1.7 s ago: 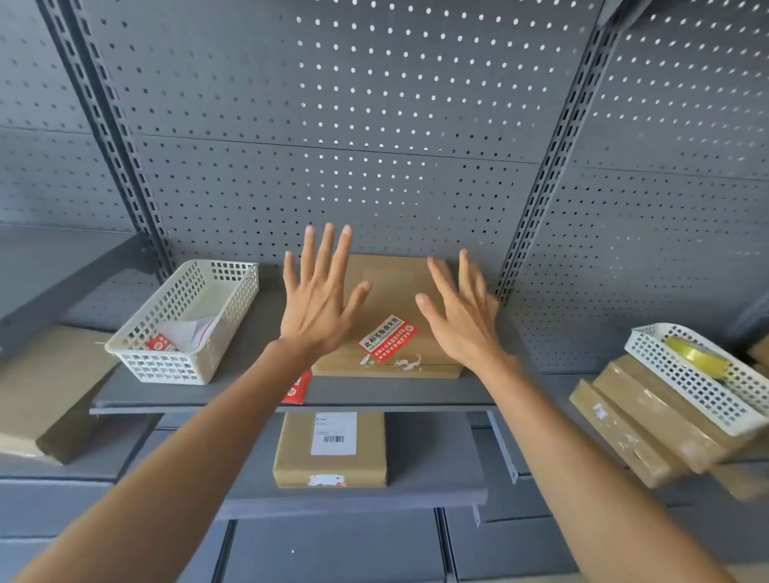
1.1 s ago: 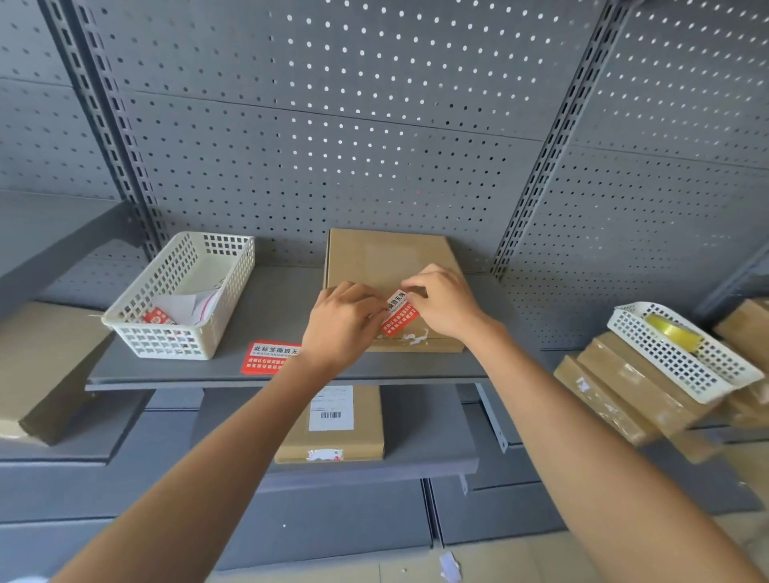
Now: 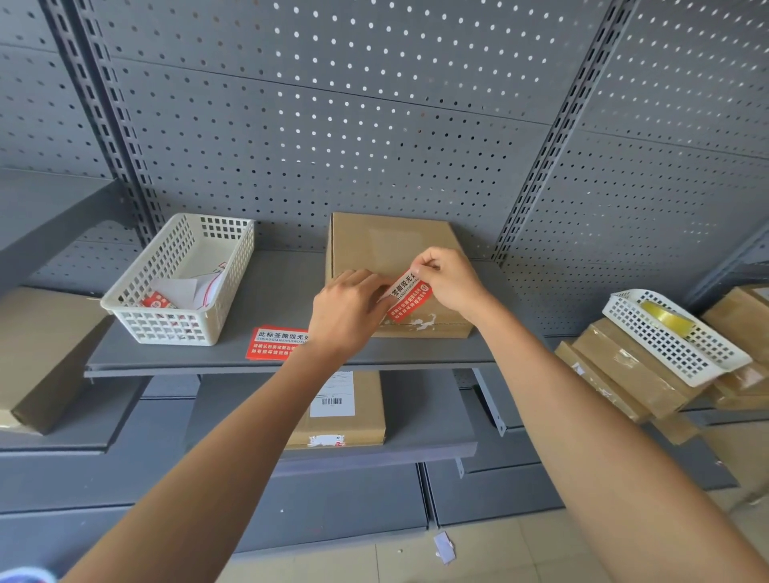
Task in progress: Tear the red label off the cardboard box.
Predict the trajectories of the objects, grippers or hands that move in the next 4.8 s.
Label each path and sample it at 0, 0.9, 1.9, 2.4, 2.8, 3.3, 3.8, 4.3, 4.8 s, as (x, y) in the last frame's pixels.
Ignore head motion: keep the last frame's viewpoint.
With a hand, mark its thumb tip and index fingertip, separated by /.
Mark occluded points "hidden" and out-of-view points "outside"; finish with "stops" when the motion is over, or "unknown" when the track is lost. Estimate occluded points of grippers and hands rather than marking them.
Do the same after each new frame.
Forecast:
red and white label: (406, 297) (408, 293) (406, 294) (405, 297) (406, 297) (406, 297) (409, 300) (409, 302) (450, 291)
left hand: (394, 294)/(390, 283) (398, 296)/(388, 279) (393, 296)/(385, 297) (388, 307)/(384, 294) (389, 306)/(382, 295) (386, 308)/(382, 294) stops
right hand: (414, 269)/(411, 274) (415, 263)/(415, 269) (406, 288)/(403, 267) (410, 285)/(411, 289) (411, 286)/(412, 288) (412, 288)/(408, 289) (412, 292)/(407, 291) (410, 297)/(404, 292) (445, 283)/(437, 283)

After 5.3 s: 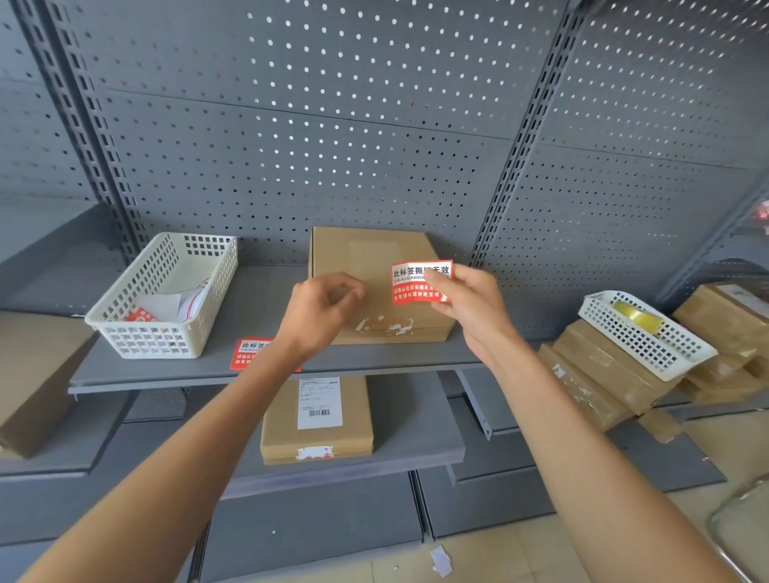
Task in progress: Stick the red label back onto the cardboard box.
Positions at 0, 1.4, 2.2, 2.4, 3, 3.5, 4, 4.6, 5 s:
red and white label: (422, 282) (378, 283) (380, 297) (382, 313) (389, 332) (390, 329) (384, 317) (378, 316) (376, 320)
left hand: (357, 290)/(364, 295) (345, 270)/(350, 284) (347, 283)/(350, 299) (352, 301)/(354, 312) (360, 325)/(364, 330) (364, 322)/(367, 327) (355, 306)/(361, 311) (351, 305)/(354, 312) (350, 307)/(352, 314)
right hand: (425, 272)/(420, 269) (419, 277)/(414, 275) (410, 297)/(406, 300) (411, 312)/(407, 317) (417, 325)/(412, 330) (417, 325)/(414, 333) (410, 315)/(408, 321) (401, 316)/(402, 322) (398, 318)/(401, 327)

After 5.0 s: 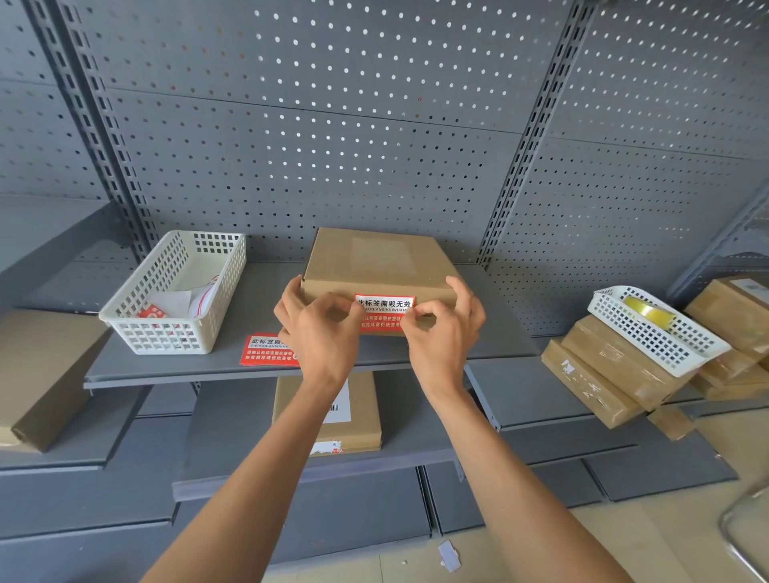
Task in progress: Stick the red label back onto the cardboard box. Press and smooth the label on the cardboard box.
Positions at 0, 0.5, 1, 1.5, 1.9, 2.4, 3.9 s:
red and white label: (384, 315) (384, 313) (383, 296) (387, 301) (391, 300) (393, 283) (392, 288)
left hand: (359, 302)/(360, 310) (357, 303)/(341, 309) (364, 277)/(316, 274) (380, 267)/(318, 272) (356, 270)/(325, 266) (367, 270)/(334, 249) (369, 301)/(334, 257)
right hand: (406, 313)/(410, 322) (411, 310)/(420, 314) (409, 282)/(431, 255) (398, 274)/(427, 264) (427, 275)/(431, 264) (418, 276)/(440, 243) (433, 305)/(436, 251)

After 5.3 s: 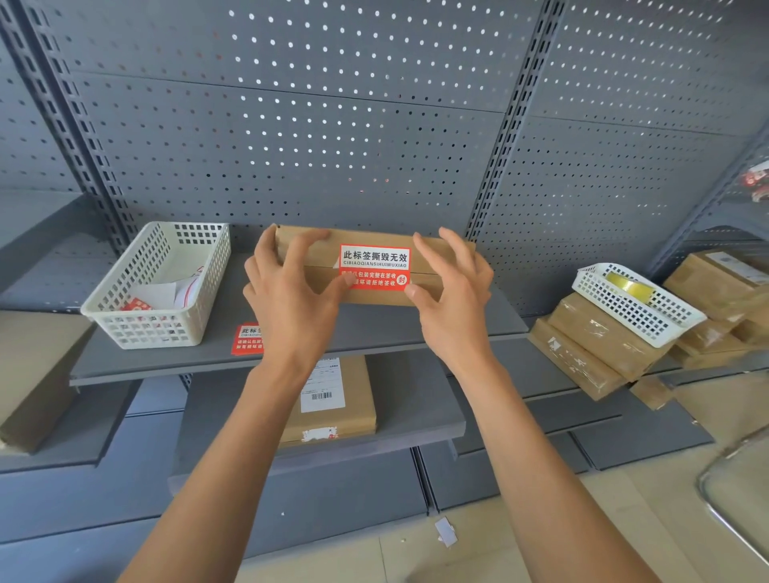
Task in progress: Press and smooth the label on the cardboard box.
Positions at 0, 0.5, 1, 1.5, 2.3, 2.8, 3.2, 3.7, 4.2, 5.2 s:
left hand: (351, 273)/(329, 232) (367, 259)/(335, 240) (352, 264)/(333, 237) (363, 252)/(330, 247) (334, 251)/(327, 245) (360, 257)/(341, 224) (339, 261)/(335, 226) (360, 272)/(334, 221) (378, 281)/(340, 225) (346, 282)/(326, 234)
right hand: (414, 285)/(417, 235) (373, 261)/(408, 240) (400, 264)/(414, 234) (385, 247)/(408, 240) (411, 249)/(411, 242) (398, 249)/(420, 228) (427, 256)/(422, 230) (393, 271)/(415, 232) (389, 273)/(420, 226) (406, 289)/(414, 240)

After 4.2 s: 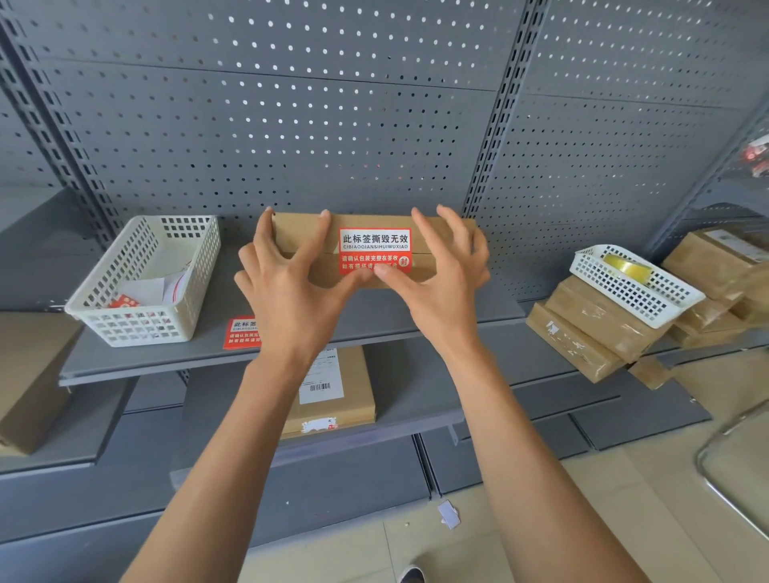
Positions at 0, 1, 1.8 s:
red and white label: (375, 250) (364, 261) (365, 292)
left hand: (368, 270)/(327, 213) (336, 272)/(313, 222) (336, 329)/(324, 269)
right hand: (379, 261)/(410, 212) (398, 277)/(404, 227) (402, 316)/(398, 264)

